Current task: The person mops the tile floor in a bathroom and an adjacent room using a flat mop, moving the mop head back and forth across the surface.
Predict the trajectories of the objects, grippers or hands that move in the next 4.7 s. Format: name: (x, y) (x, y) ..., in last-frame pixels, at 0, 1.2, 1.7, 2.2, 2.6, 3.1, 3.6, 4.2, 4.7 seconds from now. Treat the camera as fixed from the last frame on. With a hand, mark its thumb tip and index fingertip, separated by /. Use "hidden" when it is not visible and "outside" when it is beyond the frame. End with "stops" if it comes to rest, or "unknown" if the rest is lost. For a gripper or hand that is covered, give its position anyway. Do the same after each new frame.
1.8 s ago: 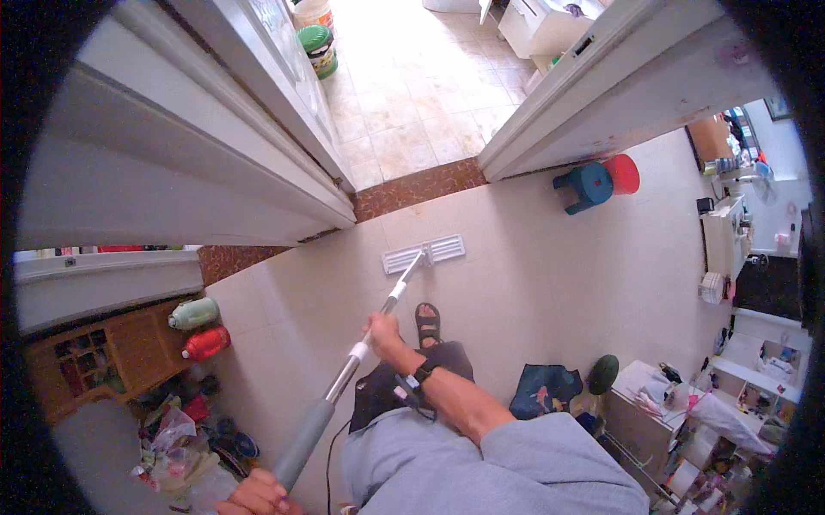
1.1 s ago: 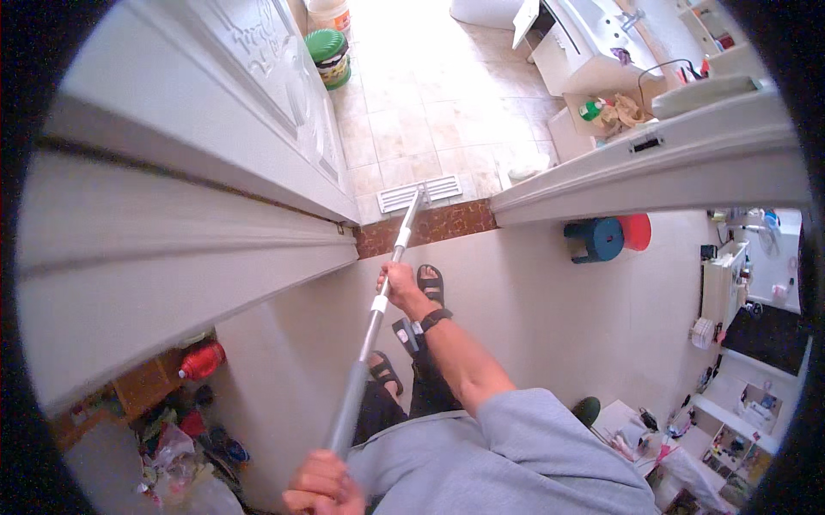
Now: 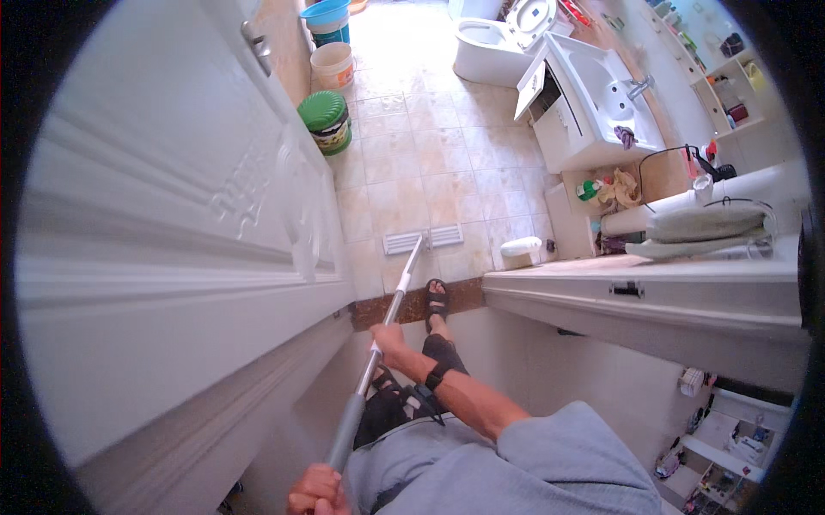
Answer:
flat mop with metal handle: (398, 296) (405, 38) outside outside outside outside outside outside outside
left hand: (328, 500)/(322, 507) (382, 9)/(379, 14) outside outside outside outside outside outside outside
right hand: (372, 326)/(374, 329) (389, 87)/(390, 92) (385, 37)/(386, 39) (375, 5)/(377, 5) outside outside outside outside outside

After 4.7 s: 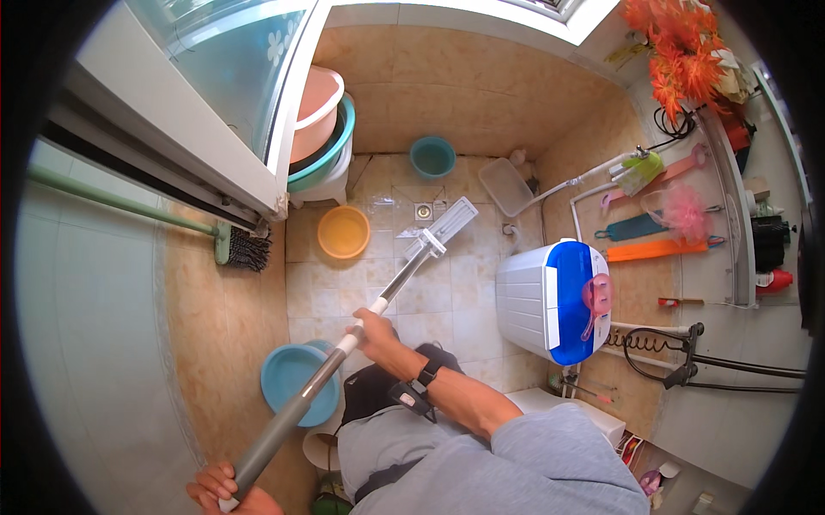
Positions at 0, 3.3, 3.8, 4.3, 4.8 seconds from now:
flat mop with metal handle: (384, 301) (404, 271) (399, 265) (464, 183) (563, 130)
right hand: (354, 315)/(359, 318) (410, 240)/(407, 246) (401, 234)/(402, 240) (414, 192)/(412, 200) (453, 155)/(449, 160)

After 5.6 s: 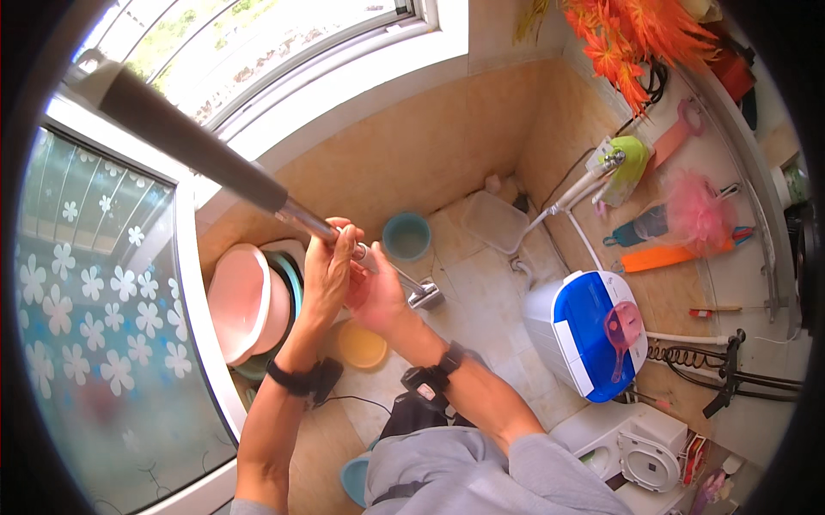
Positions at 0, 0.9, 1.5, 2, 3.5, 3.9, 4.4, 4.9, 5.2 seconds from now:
flat mop with metal handle: (322, 232) (360, 200) (384, 226) stops
spray nozzle with black coiled hose: (673, 353) (673, 353) (673, 353) (673, 353) (652, 419) (657, 413) (668, 420) (659, 426) (645, 433)
left hand: (346, 230)/(347, 226) (314, 141)/(305, 134) (407, 329)/(403, 316) (406, 470)/(397, 459) (474, 449)/(471, 437) (547, 441)/(546, 432) (648, 422)/(650, 410) (649, 402)/(648, 396) (621, 413)/(616, 410)
right hand: (377, 248)/(358, 261) (588, 445)/(580, 444) (655, 382)/(656, 381) (662, 347)/(657, 348) (666, 409)/(665, 410) (663, 406)/(660, 406) (662, 418)/(659, 417) (661, 427)/(657, 423) (660, 431)/(653, 427)

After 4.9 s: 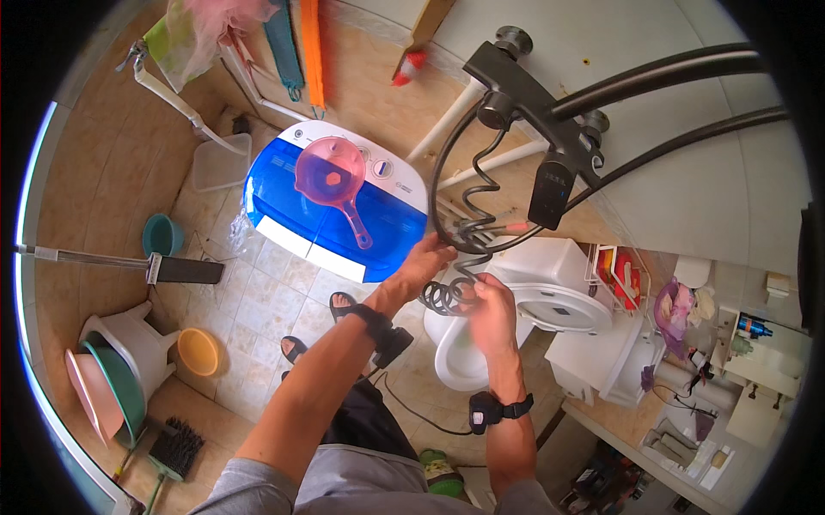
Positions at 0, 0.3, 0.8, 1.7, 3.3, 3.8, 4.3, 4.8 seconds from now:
spray nozzle with black coiled hose: (449, 295) (427, 318) (395, 357) (221, 339) (237, 365) (224, 360) (221, 362) (241, 369)
left hand: (454, 247)/(455, 239) (428, 281)/(426, 278) (394, 306)/(397, 312) (299, 359)/(285, 354) (249, 346)/(262, 348) (238, 343)/(249, 349) (236, 343)/(247, 347) (260, 347)/(269, 351)
right hand: (482, 283)/(471, 280) (471, 296)/(453, 295) (476, 319)/(450, 337) (243, 274)/(258, 250) (244, 346)/(254, 358) (237, 343)/(246, 353) (235, 344)/(243, 355) (253, 350)/(260, 360)

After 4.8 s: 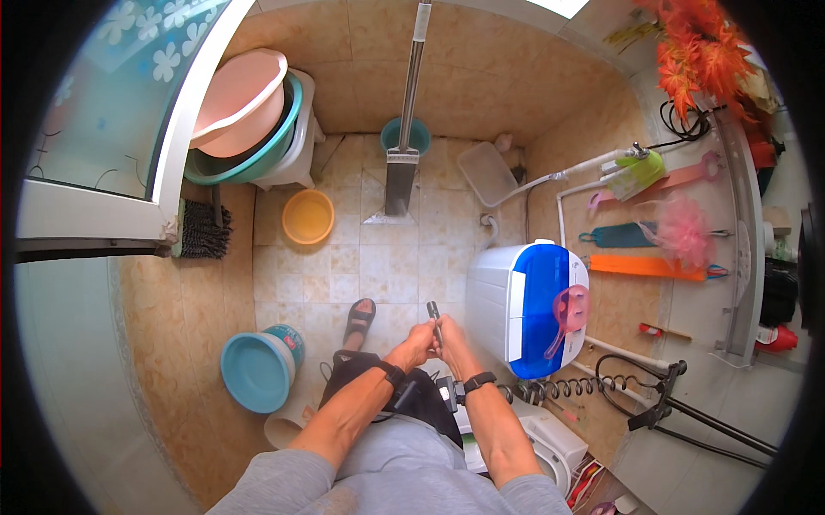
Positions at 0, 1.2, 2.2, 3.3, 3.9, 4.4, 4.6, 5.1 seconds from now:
flat mop with metal handle: (409, 108) (409, 108) (409, 108) (409, 108) (409, 108) (403, 50) (411, 72) (345, 199)
spray nozzle with black coiled hose: (437, 326) (437, 298) (530, 377) (580, 382) (605, 365) stops
left hand: (433, 319)/(440, 331) (435, 298)/(444, 309) (393, 326)/(394, 332) (368, 241)/(362, 242) (404, 55)/(385, 53) (421, 13)/(411, 12) (423, 34)/(415, 34) (324, 169)/(326, 173)
right hand: (439, 320)/(435, 330) (442, 298)/(436, 314) (506, 367)/(514, 367) (538, 381)/(542, 376) (518, 403)/(520, 402) (499, 386)/(501, 383) (505, 335)/(506, 332) (388, 253)/(368, 264)

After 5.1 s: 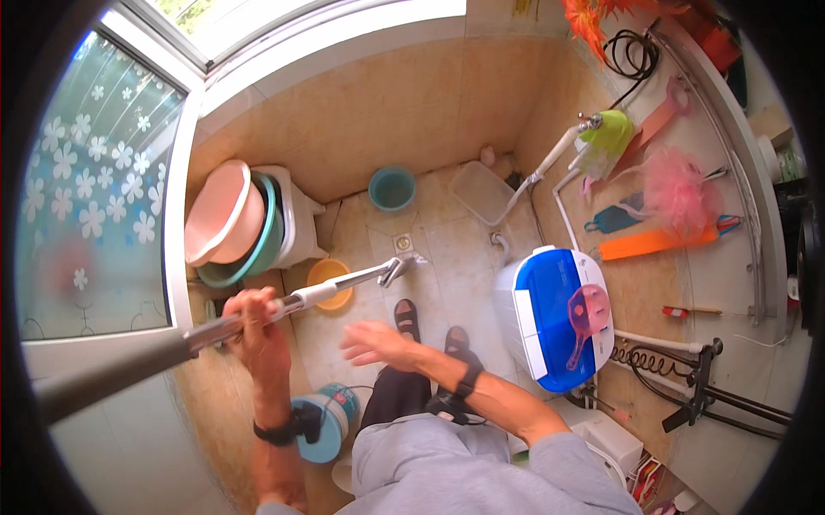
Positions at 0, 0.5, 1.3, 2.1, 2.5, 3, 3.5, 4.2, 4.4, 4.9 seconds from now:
flat mop with metal handle: (297, 300) (317, 394) (318, 394) (315, 374) (313, 382) (320, 386) (316, 372) (326, 383) (325, 378) (326, 386)
left hand: (249, 302)/(253, 303) (240, 494)/(240, 486) unknown
right hand: (352, 327)/(346, 336) (310, 391)/(310, 394) (340, 333)/(342, 335) (302, 379)/(302, 382) (331, 328)/(332, 331) (337, 332)/(338, 334) (307, 367)/(308, 371) (347, 325)/(349, 326) (330, 349)/(330, 352) (327, 361)/(327, 363)

